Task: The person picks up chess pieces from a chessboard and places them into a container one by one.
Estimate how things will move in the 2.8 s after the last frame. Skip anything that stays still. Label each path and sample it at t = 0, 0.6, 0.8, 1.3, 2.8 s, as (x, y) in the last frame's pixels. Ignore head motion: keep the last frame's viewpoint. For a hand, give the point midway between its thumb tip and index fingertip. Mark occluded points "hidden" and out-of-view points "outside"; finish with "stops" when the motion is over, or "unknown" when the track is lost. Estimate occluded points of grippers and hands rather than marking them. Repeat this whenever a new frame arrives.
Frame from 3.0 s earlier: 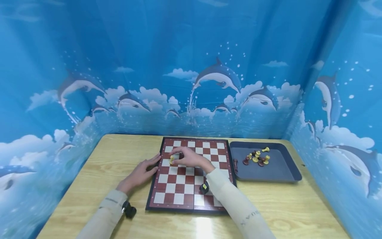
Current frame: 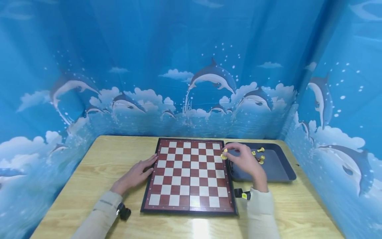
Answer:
yellow chess pawn: (224, 155) (245, 155) (250, 157) (252, 157) (249, 163)
right hand: (223, 152) (244, 152) (250, 153) (255, 155) (253, 158)

